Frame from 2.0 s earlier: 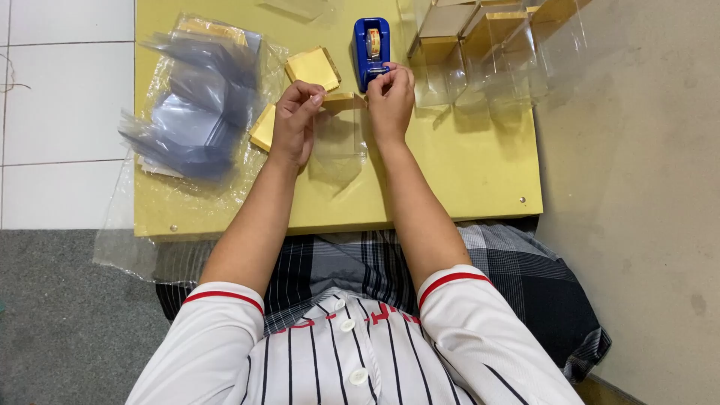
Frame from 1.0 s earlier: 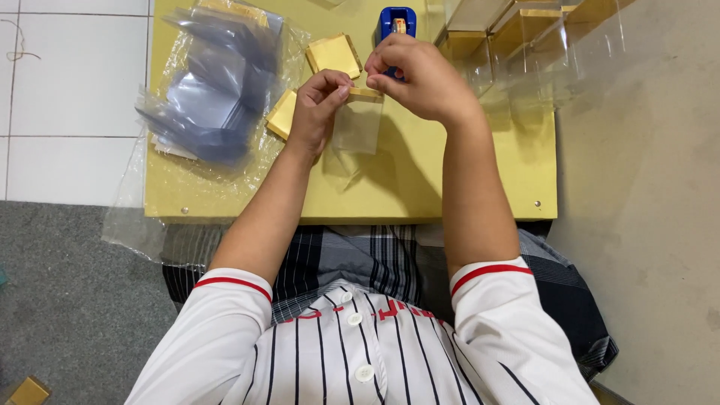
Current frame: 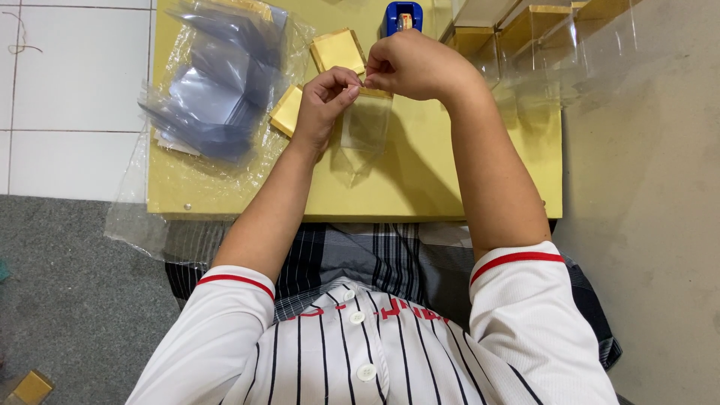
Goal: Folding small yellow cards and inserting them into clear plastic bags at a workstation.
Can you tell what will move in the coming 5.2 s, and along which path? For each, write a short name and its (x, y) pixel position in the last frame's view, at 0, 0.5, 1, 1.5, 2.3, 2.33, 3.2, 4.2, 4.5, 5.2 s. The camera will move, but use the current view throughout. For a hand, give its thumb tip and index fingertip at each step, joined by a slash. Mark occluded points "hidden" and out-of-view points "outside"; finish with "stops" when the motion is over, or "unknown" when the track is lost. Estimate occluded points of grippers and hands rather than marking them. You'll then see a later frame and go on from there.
clear plastic box with gold card base: (363, 126) (362, 126) (364, 113) (370, 90) (367, 90) (367, 90) (367, 93) (360, 90) (366, 67) (351, 68)
left hand: (358, 92)/(355, 91) (357, 93)/(354, 93) (354, 93)/(349, 91) (370, 112)/(341, 49) (372, 113)/(340, 49) (372, 113)/(340, 49) (372, 115)/(344, 54) (330, 86)/(343, 61) (328, 99)/(354, 54) (358, 98)/(351, 73)
right hand: (373, 83)/(378, 76) (370, 86)/(378, 81) (377, 96)/(381, 90) (383, 92)/(394, 81) (376, 91)/(373, 84) (377, 90)/(373, 85) (379, 93)/(386, 93) (382, 81)/(382, 51) (403, 64)/(390, 77) (363, 93)/(397, 60)

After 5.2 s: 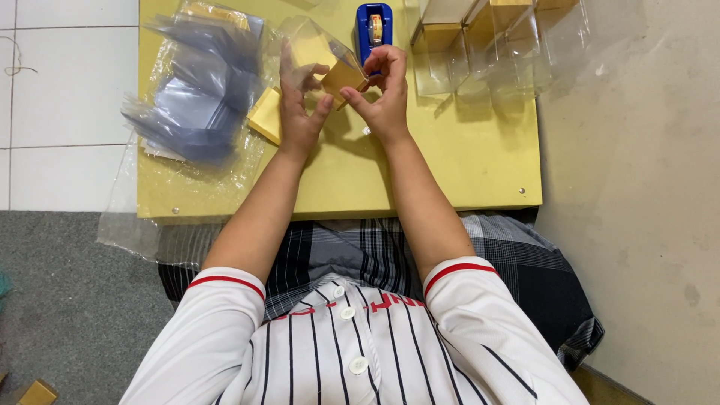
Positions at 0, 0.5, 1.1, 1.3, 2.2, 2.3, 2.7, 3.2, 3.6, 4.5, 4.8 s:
clear plastic box with gold card base: (326, 63) (337, 72) (348, 73) (352, 82) (356, 60) (373, 50) (414, 44) (429, 39) (430, 38) (435, 37) (437, 37)
left hand: (336, 93)/(328, 69) (344, 94)/(312, 55) (358, 107)/(329, 70) (352, 106)/(324, 61) (364, 103)/(341, 55) (379, 102)/(362, 52) (412, 79)/(410, 49) (430, 74)/(433, 45) (434, 71)/(439, 41) (432, 73)/(431, 32) (428, 78)/(428, 40)
right hand: (340, 89)/(372, 53) (365, 88)/(350, 52) (367, 80)/(364, 53) (368, 82)/(364, 56) (370, 83)/(373, 57) (382, 80)/(388, 51) (427, 72)/(433, 49) (448, 66)/(453, 46) (454, 62)/(458, 44) (452, 69)/(458, 41) (443, 76)/(458, 42)

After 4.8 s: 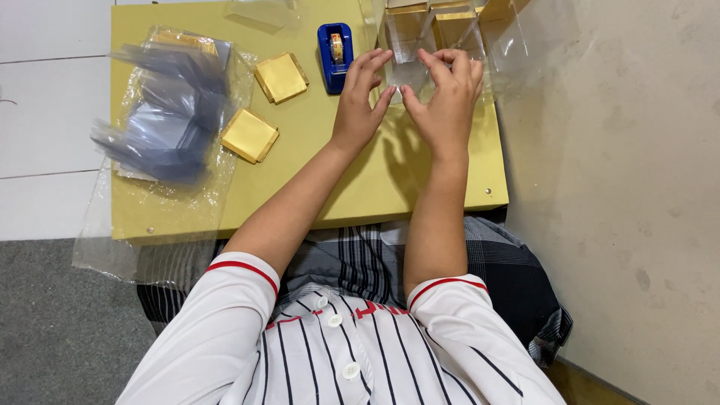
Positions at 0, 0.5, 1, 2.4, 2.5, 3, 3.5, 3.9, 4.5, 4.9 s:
clear plastic box with gold card base: (408, 47) (410, 47) (401, 72) stops
left hand: (394, 90)/(390, 54) (393, 108)/(387, 62) (341, 117)/(320, 73) (211, 137)/(138, 123) (212, 137)/(144, 120) (184, 139)/(149, 115) (181, 139)/(149, 114) (183, 139)/(148, 113) (177, 138)/(144, 115) (174, 139)/(138, 115)
right hand: (407, 88)/(419, 55) (400, 82)/(403, 57) (337, 89)/(345, 51) (218, 138)/(206, 130) (220, 138)/(208, 129) (222, 133)/(218, 127) (226, 134)/(224, 128) (229, 134)/(226, 126) (225, 125)/(226, 123) (219, 114)/(225, 117)

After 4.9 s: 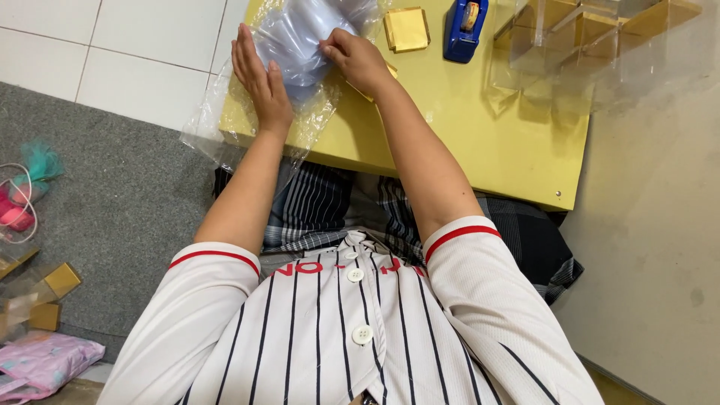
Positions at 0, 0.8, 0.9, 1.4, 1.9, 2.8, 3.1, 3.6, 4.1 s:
clear creased plastic sheet: (304, 34) (310, 33) (311, 29) (322, 17) (371, 24) (405, 106) (404, 105) (396, 106) (392, 110)
left hand: (272, 62)/(247, 28) (267, 72)/(274, 32) (269, 75)/(278, 33) (305, 73)/(326, 46) (300, 63)/(318, 36) (378, 129)/(377, 122) (376, 126)/(375, 118) (377, 123)/(372, 116) (372, 124)/(368, 121)
right hand: (324, 49)/(327, 54) (338, 41)/(344, 43) (342, 32)/(348, 34) (348, 29)/(348, 26) (422, 14)/outside (435, 88)/(426, 80) (436, 90)/(426, 83) (431, 90)/(420, 84) (427, 93)/(416, 87)

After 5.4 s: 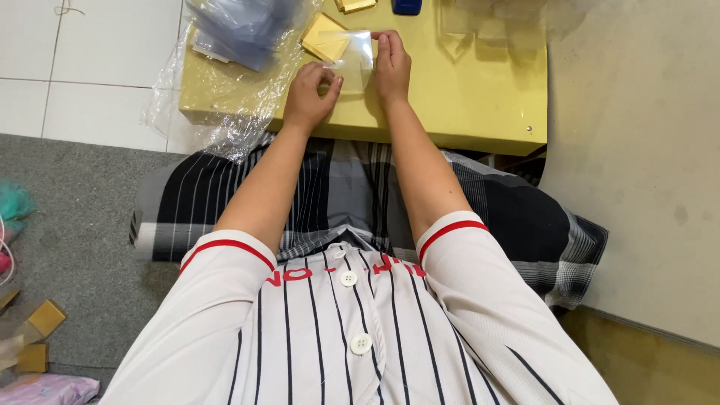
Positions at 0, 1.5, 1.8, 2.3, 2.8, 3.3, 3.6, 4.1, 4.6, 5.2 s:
clear creased plastic sheet: (350, 61) (343, 63) (343, 54) (347, 53) (359, 54) (362, 51) (358, 53) (359, 49) (360, 49) (377, 44)
left hand: (339, 81)/(330, 87) (304, 54)/(323, 85) (311, 51)/(324, 82) (316, 61)/(327, 84) (326, 69)/(335, 82) (329, 62)/(337, 79) (325, 59)/(336, 78) (327, 56)/(333, 74) (328, 65)/(334, 66) (353, 66)/(359, 55)
right hand: (384, 37)/(370, 39) (379, 41)/(367, 39) (378, 36)/(366, 32) (385, 33)/(372, 28) (400, 37)/(382, 34) (404, 37)/(386, 34) (403, 35)/(387, 30) (405, 31)/(386, 29) (404, 31)/(385, 30) (411, 26)/(397, 18)

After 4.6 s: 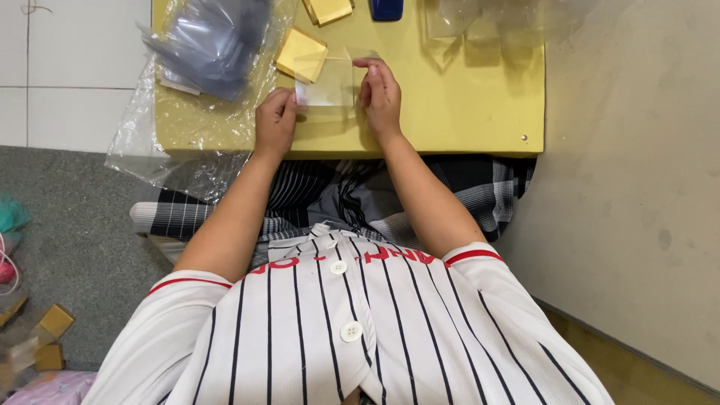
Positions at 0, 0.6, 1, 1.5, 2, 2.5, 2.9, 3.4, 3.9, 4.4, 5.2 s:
clear creased plastic sheet: (327, 84) (343, 84) (353, 70) (343, 68) (353, 68) (360, 67) (356, 61) (355, 63) stops
left hand: (296, 100)/(303, 99) (319, 108)/(323, 100) (334, 93)/(347, 76) (336, 100)/(314, 70) (338, 94)/(337, 72) (346, 107)/(343, 101) (344, 105)/(347, 88) (338, 101)/(337, 80) (329, 95)/(322, 72) (333, 96)/(326, 71) (335, 88)/(327, 69)
right hand: (373, 67)/(354, 63) (379, 64)/(364, 53) (382, 32)/(376, 13) (370, 54)/(375, 19) (369, 43)/(386, 4) (385, 49)/(410, 36) (388, 53)/(374, 55) (402, 95)/(372, 73) (365, 101)/(363, 92) (367, 93)/(368, 88) (367, 81)/(373, 90)

